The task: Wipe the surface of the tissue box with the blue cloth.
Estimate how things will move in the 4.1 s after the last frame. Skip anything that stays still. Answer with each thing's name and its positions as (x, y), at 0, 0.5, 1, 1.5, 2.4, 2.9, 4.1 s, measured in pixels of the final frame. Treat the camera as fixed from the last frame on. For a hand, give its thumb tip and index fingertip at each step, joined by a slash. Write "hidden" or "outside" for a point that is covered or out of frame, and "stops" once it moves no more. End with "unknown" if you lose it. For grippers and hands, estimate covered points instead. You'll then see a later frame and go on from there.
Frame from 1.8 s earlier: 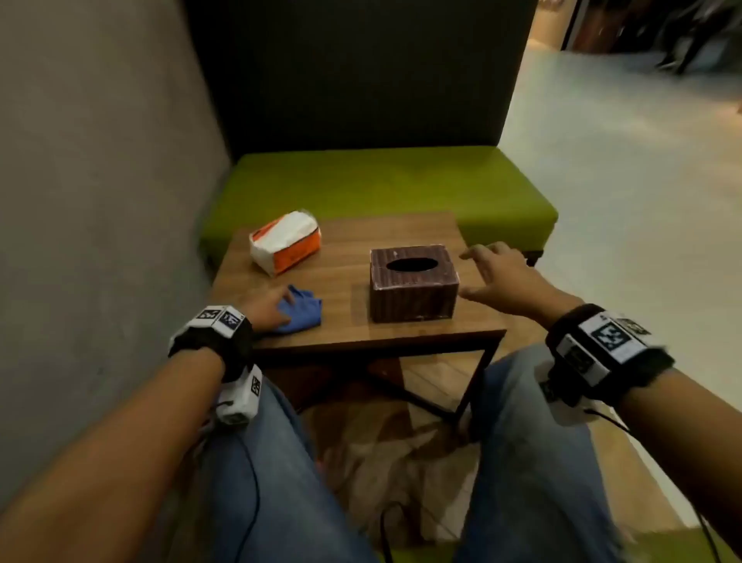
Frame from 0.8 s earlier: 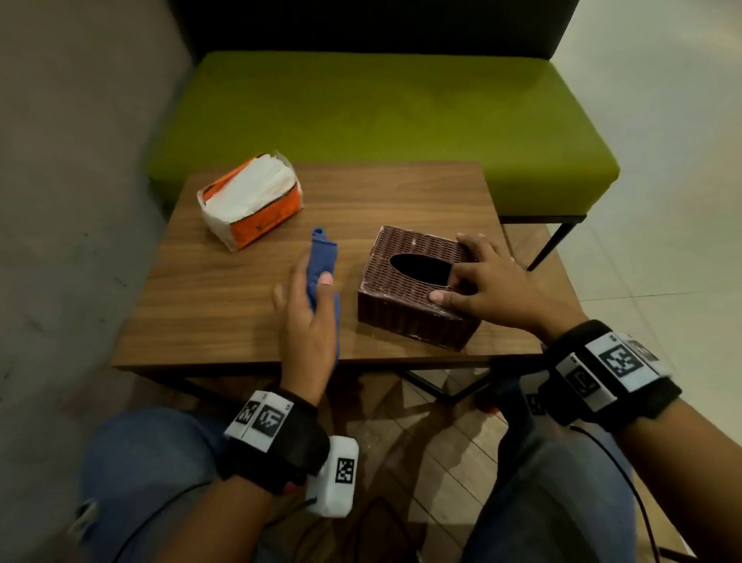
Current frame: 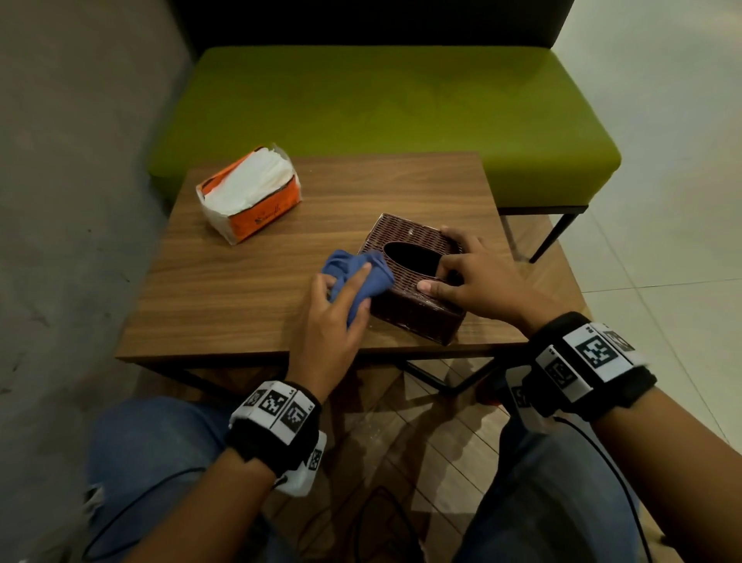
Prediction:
blue cloth: (358, 275) (380, 290) (378, 286) (390, 290) (371, 293) (342, 276) (358, 285)
left hand: (367, 300)/(364, 262) (390, 316)/(392, 278) (382, 313)/(385, 274) (396, 319)/(399, 280) (374, 325)/(377, 284) (348, 297)/(346, 261) (356, 293)/(348, 262)
right hand: (418, 289)/(443, 293) (418, 289)/(444, 294) (420, 289)/(442, 294) (424, 282)/(434, 288) (419, 281)/(433, 289) (420, 282)/(430, 290) (391, 273)/(401, 263)

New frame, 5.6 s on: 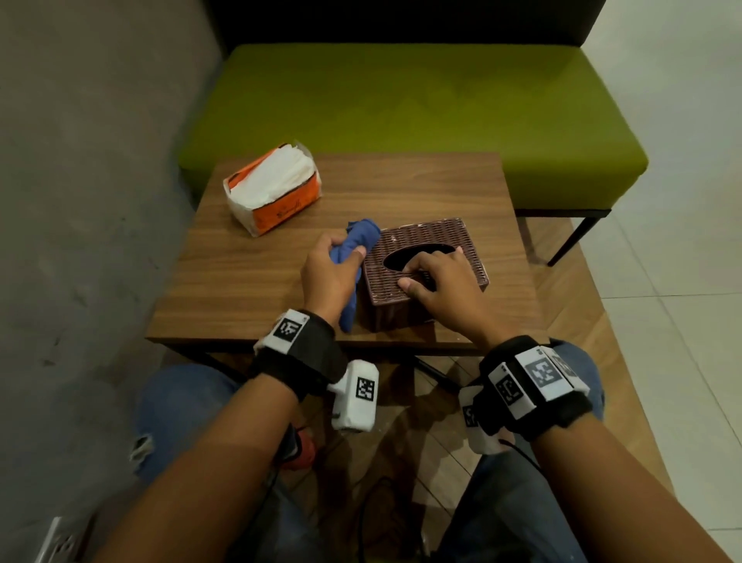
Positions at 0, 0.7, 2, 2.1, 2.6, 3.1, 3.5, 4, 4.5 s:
blue cloth: (356, 246) (362, 290) (360, 261) (358, 245) (358, 246) (361, 300) (343, 233) (345, 272) (349, 244)
brown woven tissue box: (422, 270) (417, 269) (402, 272) (402, 273) (402, 271) (402, 268) (398, 276) (417, 275) (409, 278)
left hand: (361, 248)/(352, 248) (368, 294)/(358, 296) (366, 267)/(353, 269) (363, 250)/(349, 251) (362, 252)/(351, 257) (368, 306)/(360, 308) (352, 237)/(341, 243) (353, 278)/(344, 280) (358, 251)/(346, 257)
right hand: (401, 273)/(406, 265) (395, 276)/(406, 272) (389, 281)/(401, 294) (390, 281)/(404, 294) (389, 280)/(401, 292) (388, 277)/(396, 288) (391, 287)/(404, 294) (387, 268)/(390, 270) (380, 274)/(385, 283)

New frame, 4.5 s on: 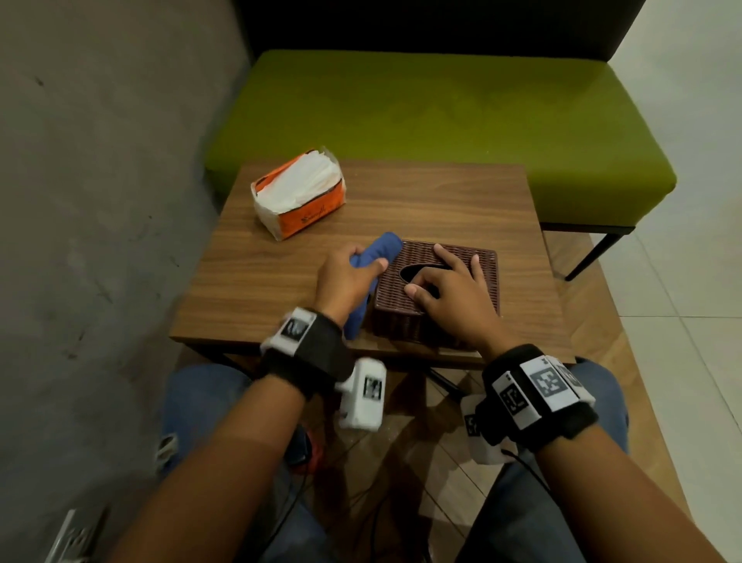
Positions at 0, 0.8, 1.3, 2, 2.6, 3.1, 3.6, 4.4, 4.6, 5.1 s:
blue cloth: (377, 253) (391, 241) (476, 252) (401, 255) (381, 262) (407, 304) (384, 286) (400, 277) (387, 276) (402, 286)
brown woven tissue box: (436, 290) (435, 291) (452, 295) (430, 293) (427, 294) (424, 292) (427, 290) (423, 290) stops
left hand: (385, 261)/(372, 266) (386, 247)/(387, 238) (459, 251)/(456, 250) (383, 275)/(397, 250) (381, 281)/(374, 253) (398, 332)/(409, 307) (378, 302)/(376, 286) (394, 289)/(392, 278) (379, 290)/(380, 278) (387, 299)/(391, 293)
right hand: (406, 285)/(411, 294) (408, 287)/(403, 287) (408, 284)/(409, 289) (439, 295)/(441, 296) (421, 292)/(432, 308) (430, 292)/(423, 299) (424, 286)/(419, 294) (420, 288)/(407, 277) (418, 290)/(412, 292) (422, 290)/(407, 286)

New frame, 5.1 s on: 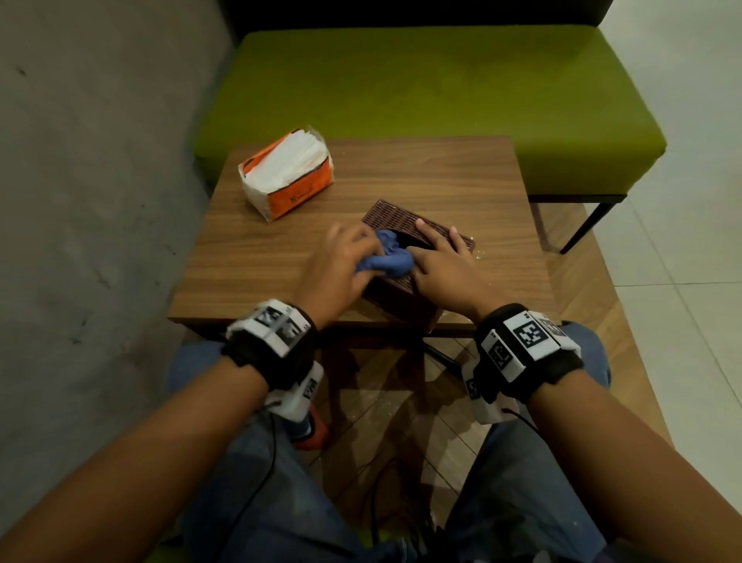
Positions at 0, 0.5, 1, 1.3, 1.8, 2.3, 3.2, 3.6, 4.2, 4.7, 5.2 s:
blue cloth: (387, 255) (385, 253) (374, 244) (367, 226) (371, 263) (363, 274) (344, 249) (364, 293) (367, 264) (341, 245) (344, 218)
brown woven tissue box: (408, 261) (405, 262) (402, 254) (394, 251) (391, 251) (383, 255) (401, 280) (404, 269) (402, 265) (389, 271) (387, 261)
left hand: (374, 269)/(377, 263) (380, 279)/(382, 260) (362, 266)/(370, 244) (356, 246)/(367, 229) (364, 281)/(374, 268) (349, 291)/(361, 277) (326, 257)/(345, 242) (352, 305)/(362, 287) (352, 281)/(364, 260) (331, 262)/(337, 239) (331, 232)/(342, 218)
right hand: (407, 259)/(394, 257) (403, 256)/(391, 249) (403, 256)/(397, 255) (400, 271)/(395, 264) (392, 266)/(386, 262) (389, 270)/(380, 270) (395, 270)/(393, 241) (400, 260)/(392, 225) (398, 254)/(394, 219) (402, 250)/(402, 222) (397, 222)/(388, 195)

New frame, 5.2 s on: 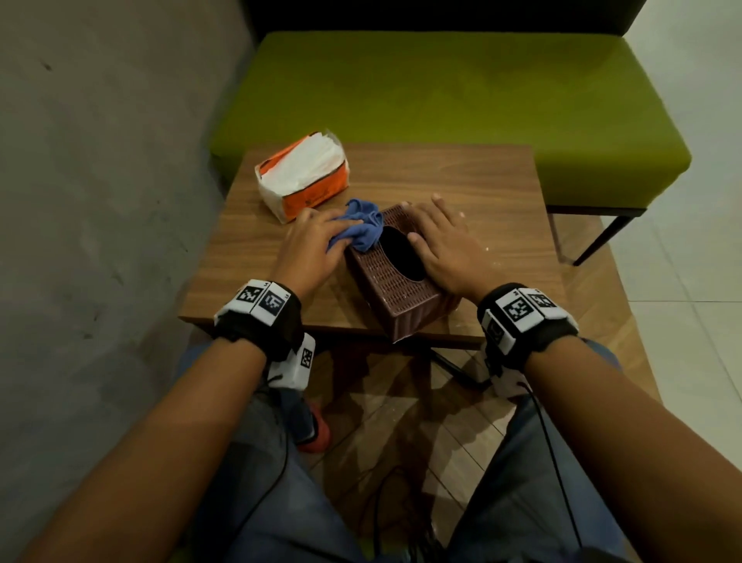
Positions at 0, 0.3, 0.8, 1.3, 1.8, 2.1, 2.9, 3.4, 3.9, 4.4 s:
blue cloth: (359, 225) (412, 298) (405, 293) (371, 232) (450, 295) (358, 296) (402, 277) (437, 268) (400, 239) (344, 242)
brown woven tissue box: (401, 270) (398, 260) (399, 262) (405, 270) (400, 255) (405, 269) (389, 275) (404, 279) (411, 292) (397, 281)
left hand: (346, 239)/(358, 225) (395, 316)/(411, 292) (386, 310)/(400, 284) (364, 251)/(365, 234) (431, 305)/(443, 291) (352, 314)/(354, 297) (399, 302)/(406, 263) (424, 285)/(442, 253) (386, 257)/(406, 227) (339, 262)/(347, 231)
right hand: (413, 231)/(406, 203) (414, 234)/(406, 205) (418, 233)/(408, 212) (419, 233)/(407, 213) (422, 240)/(408, 214) (423, 239)/(408, 213) (427, 250)/(408, 245) (456, 243)/(437, 278) (454, 256)/(441, 287) (439, 248)/(410, 256)

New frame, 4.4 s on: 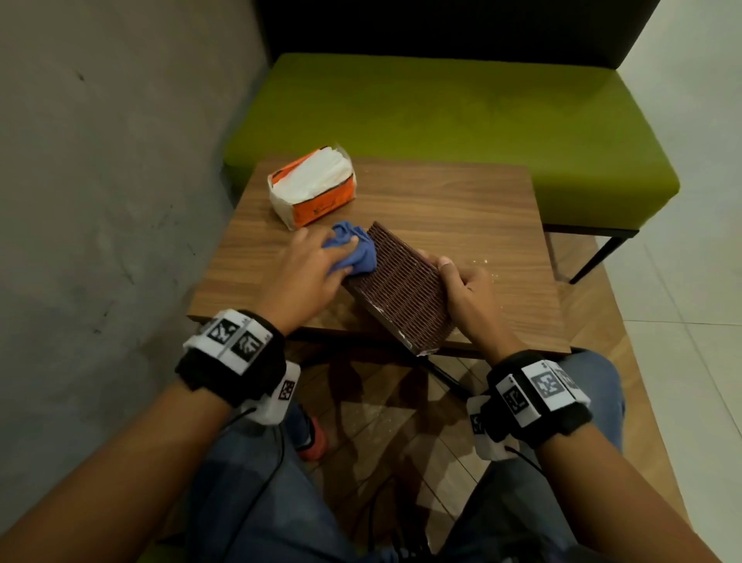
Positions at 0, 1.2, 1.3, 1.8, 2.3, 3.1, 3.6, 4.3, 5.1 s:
blue cloth: (351, 248) (396, 301) (373, 275) (396, 294) (396, 289) (386, 264) (372, 246) (420, 292) (437, 317)
brown woven tissue box: (400, 287) (415, 276) (417, 278) (420, 275) (417, 275) (433, 280) (443, 281) (436, 261) (437, 259)
left hand: (346, 267)/(354, 238) (380, 326)/(408, 296) (362, 299)/(383, 269) (381, 317)/(406, 287) (374, 309)/(401, 289) (387, 276)/(393, 253) (372, 254)/(378, 236) (394, 317)/(421, 284) (408, 336)/(435, 307)
right hand: (440, 257)/(413, 263) (435, 267)/(434, 247) (434, 263)/(435, 245) (438, 261)/(437, 247) (436, 261)/(433, 248) (437, 247)/(432, 247) (447, 239)/(444, 223) (433, 222)/(428, 226) (436, 219)/(430, 226)

